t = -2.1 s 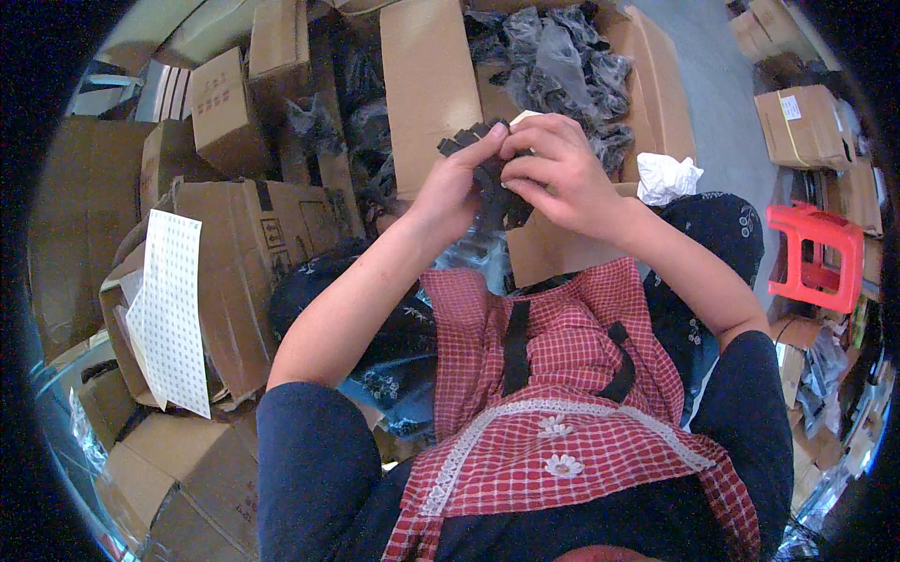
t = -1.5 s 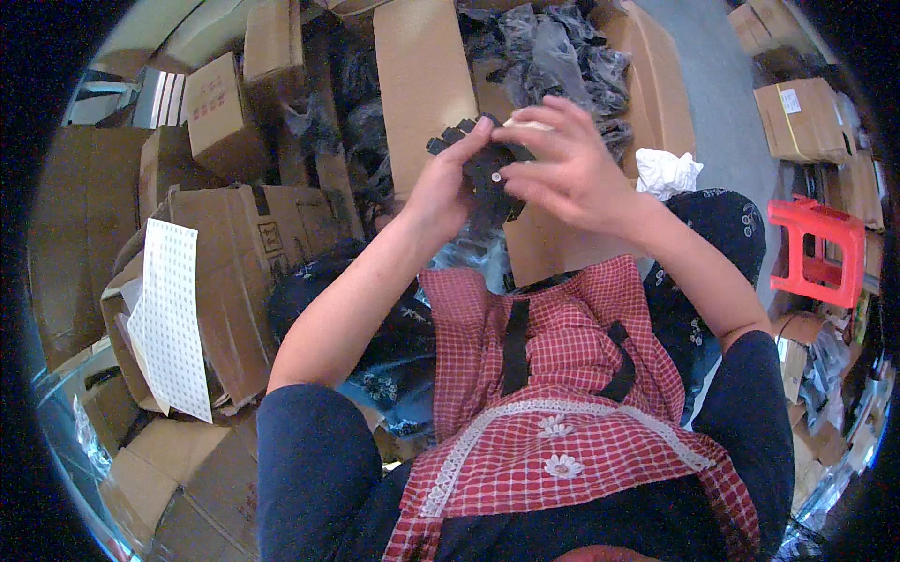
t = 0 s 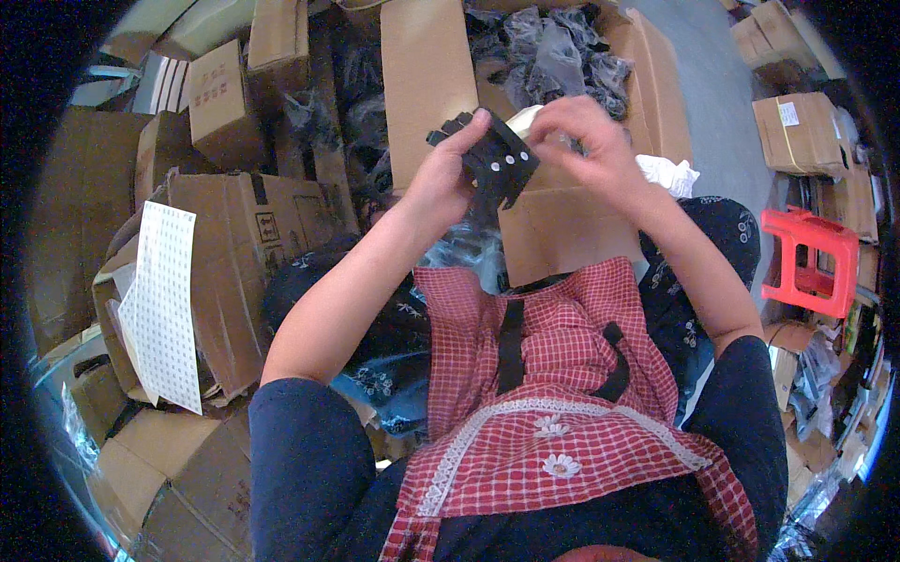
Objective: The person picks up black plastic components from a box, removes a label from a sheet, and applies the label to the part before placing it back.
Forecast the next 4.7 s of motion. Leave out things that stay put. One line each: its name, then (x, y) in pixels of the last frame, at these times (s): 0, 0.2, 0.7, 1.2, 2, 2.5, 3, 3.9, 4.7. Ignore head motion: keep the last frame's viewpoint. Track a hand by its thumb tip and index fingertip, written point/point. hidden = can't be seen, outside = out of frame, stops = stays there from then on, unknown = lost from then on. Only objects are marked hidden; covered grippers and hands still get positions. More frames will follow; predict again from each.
stack of black plastic brackets: (492, 162) (485, 176) (504, 177) (499, 174) (500, 155) (499, 157) (516, 143) (543, 171) (560, 166)
small pale label sheet: (525, 122) (541, 126) hidden hidden (527, 119) (544, 121) (551, 112) (533, 126) (519, 121)
left hand: (477, 115)/(495, 128) (491, 124)/(511, 139) (494, 124)/(516, 138) (487, 118)/(509, 133) (469, 111)/(498, 121) (515, 156)/(514, 147) (536, 160)/(529, 138) (561, 190)/(557, 146) (573, 186)/(565, 162)
right hand: (544, 150)/(537, 138) (516, 189)/(508, 182) (517, 178)/(513, 169) (518, 178)/(508, 165) (545, 148)/(535, 138) (529, 170)/(522, 147) (545, 151)/(535, 136) (559, 160)/(552, 152) (557, 150)/(557, 137)

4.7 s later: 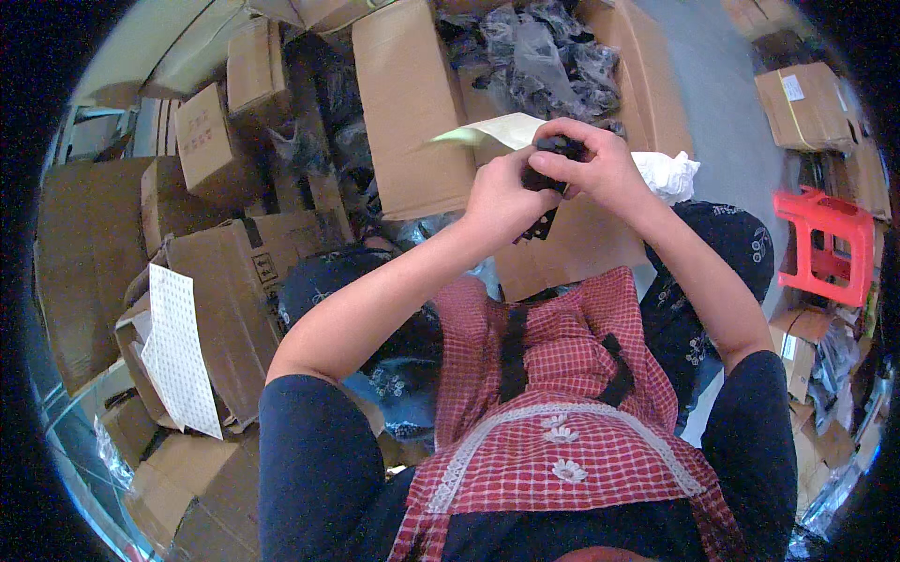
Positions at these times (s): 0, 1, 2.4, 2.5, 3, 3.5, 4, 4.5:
stack of black plastic brackets: (546, 176) (587, 172) (533, 169) (528, 167) (530, 164) (517, 170) (511, 144) (523, 149)
left hand: (560, 196)/(552, 170) (509, 168)/(520, 146) (535, 167)/(543, 164) (532, 161)/(538, 158) (518, 139)/(537, 157) (514, 149)/(547, 158) (492, 126)/(517, 137) (504, 125)/(538, 134)
right hand: (538, 161)/(540, 144) (590, 146)/(589, 121) (554, 154)/(534, 118) (547, 154)/(537, 137) (563, 136)/(552, 133) (551, 228)/(526, 230) (540, 187)/(530, 177) (557, 140)/(565, 133)

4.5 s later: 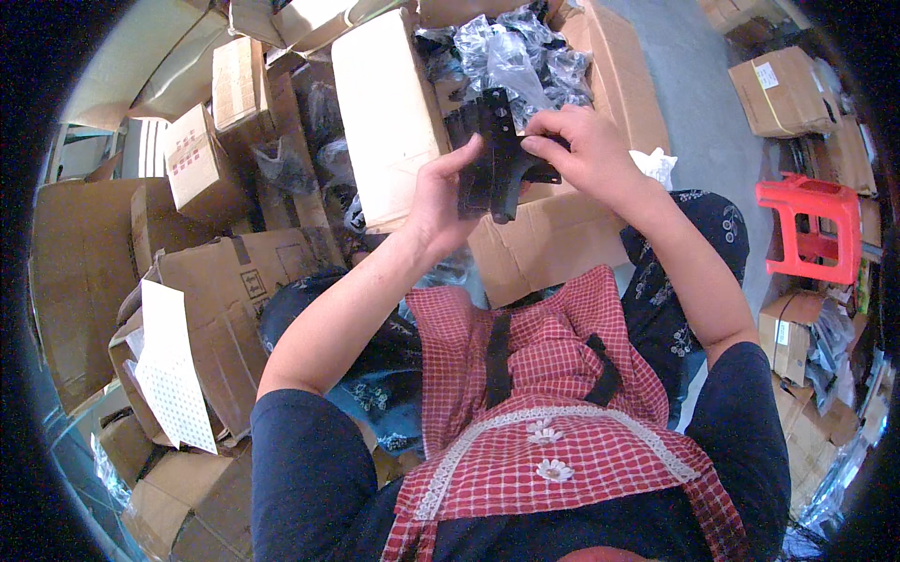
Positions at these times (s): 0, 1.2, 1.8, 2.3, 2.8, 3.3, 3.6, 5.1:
stack of black plastic brackets: (494, 157) (485, 155) (496, 167) (500, 172) (497, 165) (486, 158) (480, 155) (442, 105)
black plastic T-shaped bracket: hidden hidden hidden hidden hidden (536, 163) (547, 150) (513, 223)
left hand: (474, 136)/(508, 143) (478, 134)/(511, 144) (486, 140)/(510, 145) (491, 147)/(511, 154) (492, 140)/(518, 147) (482, 132)/(513, 143) (480, 136)/(501, 141) (426, 82)/(436, 86)
right hand: (526, 147)/(534, 139) (521, 149)/(524, 138) (519, 151)/(532, 144) (525, 154)/(543, 153) (511, 136)/(527, 126) (527, 116)/(527, 107) (542, 104)/(535, 95) (510, 180)/(507, 154)

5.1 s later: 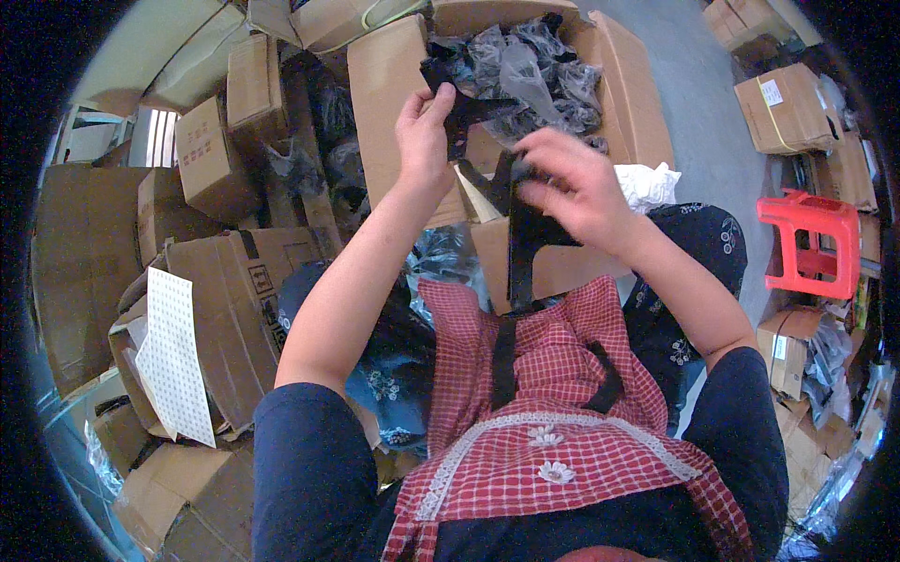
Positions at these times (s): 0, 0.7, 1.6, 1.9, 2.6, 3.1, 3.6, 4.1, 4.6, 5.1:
stack of black plastic brackets: (461, 110) (493, 132) (526, 178) (518, 182) (513, 176) (503, 164) (494, 161) (505, 163) (508, 163) (501, 159)
black plastic T-shaped bracket: (527, 228) (544, 162) (582, 204) (579, 207) (598, 235) (580, 243) (568, 235) (585, 229) (579, 220) (586, 219)
left hand: (447, 86)/(456, 91) (490, 103)/(495, 102) (536, 138)/(552, 156) (528, 138)/(543, 163) (500, 128)/(522, 158) (487, 123)/(509, 134) (479, 124)/(501, 137) (488, 120)/(510, 136) (486, 112)/(521, 133) (480, 107)/(513, 127)
right hand: (527, 187)/(525, 161) (559, 120)/(558, 103) (574, 162)/(574, 160) (570, 172)/(578, 172) (582, 194)/(572, 186) (566, 199)/(562, 193) (558, 194)/(547, 180) (570, 189)/(563, 177) (578, 183)/(577, 179) (588, 176)/(580, 168)

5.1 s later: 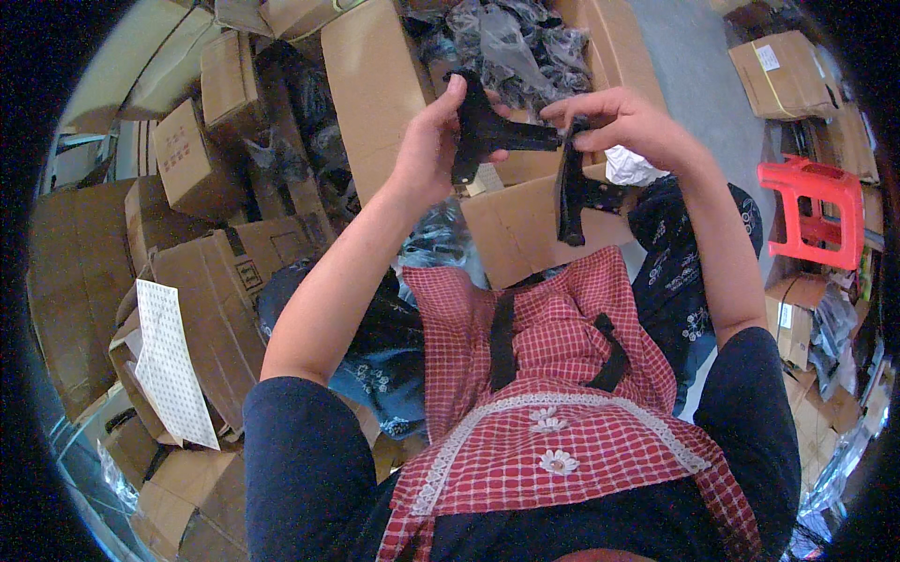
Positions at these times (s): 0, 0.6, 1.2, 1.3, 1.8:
stack of black plastic brackets: (484, 131) (509, 138) (500, 131) (491, 130) (481, 134)
black plastic T-shaped bracket: (579, 188) (575, 185) (545, 171) (528, 169) (544, 156)
left hand: (457, 78)/(494, 96) (466, 86)/(502, 98) (464, 82)/(508, 89) (470, 90)/(504, 92) (480, 108)/(493, 97)
right hand: (579, 143)/(569, 135) (578, 141)/(566, 134) (558, 123)/(547, 115) (547, 126)/(532, 115) (562, 108)/(540, 86)

